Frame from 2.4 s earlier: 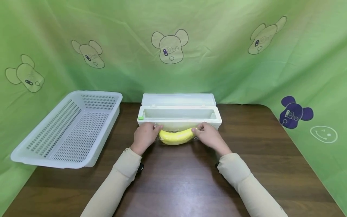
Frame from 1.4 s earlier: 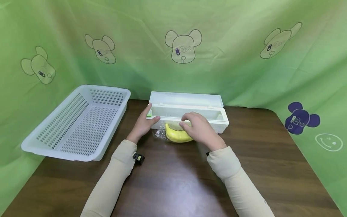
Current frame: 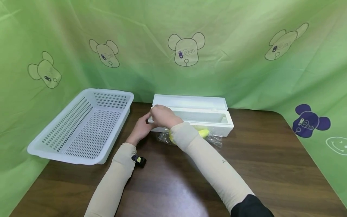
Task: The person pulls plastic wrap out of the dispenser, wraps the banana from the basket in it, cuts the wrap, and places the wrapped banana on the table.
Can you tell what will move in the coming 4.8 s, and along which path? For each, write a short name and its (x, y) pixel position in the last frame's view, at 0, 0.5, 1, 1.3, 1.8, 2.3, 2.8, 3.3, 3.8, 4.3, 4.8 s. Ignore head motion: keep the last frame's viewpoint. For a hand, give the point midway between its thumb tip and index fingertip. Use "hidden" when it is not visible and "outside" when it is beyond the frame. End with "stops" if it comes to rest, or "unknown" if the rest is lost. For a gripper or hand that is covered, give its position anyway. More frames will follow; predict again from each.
right hand: (164, 122) (164, 122) (162, 122) (163, 121) (171, 121) (177, 121) (183, 121) (187, 121) (191, 121) (196, 122) (201, 122)

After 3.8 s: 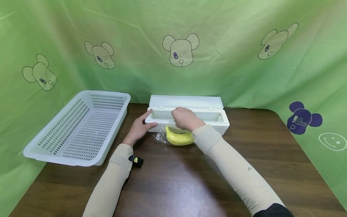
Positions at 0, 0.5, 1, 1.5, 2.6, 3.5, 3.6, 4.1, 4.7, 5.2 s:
right hand: (187, 121) (192, 121) (197, 122) (203, 122) (219, 123) (232, 124) (232, 124) (234, 124) stops

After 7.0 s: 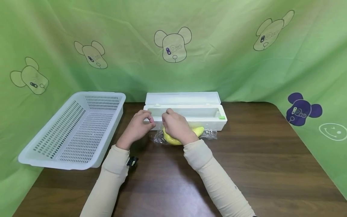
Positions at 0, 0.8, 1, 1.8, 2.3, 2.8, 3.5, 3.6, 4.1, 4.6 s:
yellow banana bunch: (175, 139) (182, 149) (185, 147) (189, 145) (191, 146) (190, 147) (191, 147) (191, 147) (187, 147) (187, 145)
clear plastic wrap sheet: (165, 133) (171, 142) (177, 140) (186, 138) (188, 143) (189, 144) (190, 145) (190, 145) (184, 146) (186, 143)
left hand: (162, 124) (161, 132) (160, 131) (162, 125) (164, 148) (165, 149) (170, 156) (169, 158) (175, 137) (181, 144)
right hand: (173, 123) (180, 132) (201, 127) (228, 134) (228, 147) (225, 148) (228, 138) (230, 139) (201, 142) (202, 146)

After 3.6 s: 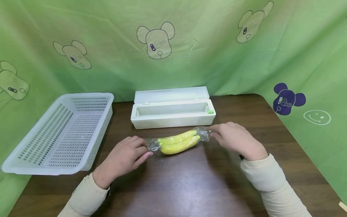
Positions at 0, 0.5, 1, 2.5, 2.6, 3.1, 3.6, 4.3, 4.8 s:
yellow banana bunch: (179, 143) (175, 143) (176, 141) (171, 126) (172, 126) (170, 127) (170, 126) (165, 124) (162, 121)
clear plastic wrap sheet: (178, 141) (172, 142) (175, 140) (171, 126) (172, 126) (170, 126) (170, 125) (165, 124) (162, 120)
left hand: (158, 155) (163, 134) (171, 140) (168, 108) (168, 107) (164, 105) (152, 97) (165, 103) (159, 101)
right hand: (218, 132) (191, 137) (193, 141) (185, 131) (185, 131) (182, 133) (183, 132) (185, 130) (179, 124)

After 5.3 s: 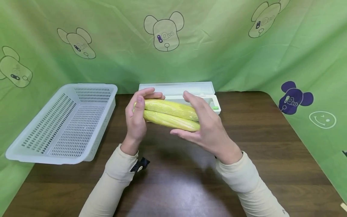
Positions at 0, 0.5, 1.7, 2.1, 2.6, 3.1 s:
yellow banana bunch: (170, 115) (177, 115) (191, 117) (196, 116) (194, 116) (199, 126)
clear plastic wrap sheet: (170, 114) (177, 114) (191, 114) (196, 113) (194, 113) (199, 125)
left hand: (158, 94) (162, 96) (189, 108) (191, 103) (189, 118) (196, 127)
right hand: (187, 112) (202, 100) (223, 99) (229, 100) (219, 101) (223, 120)

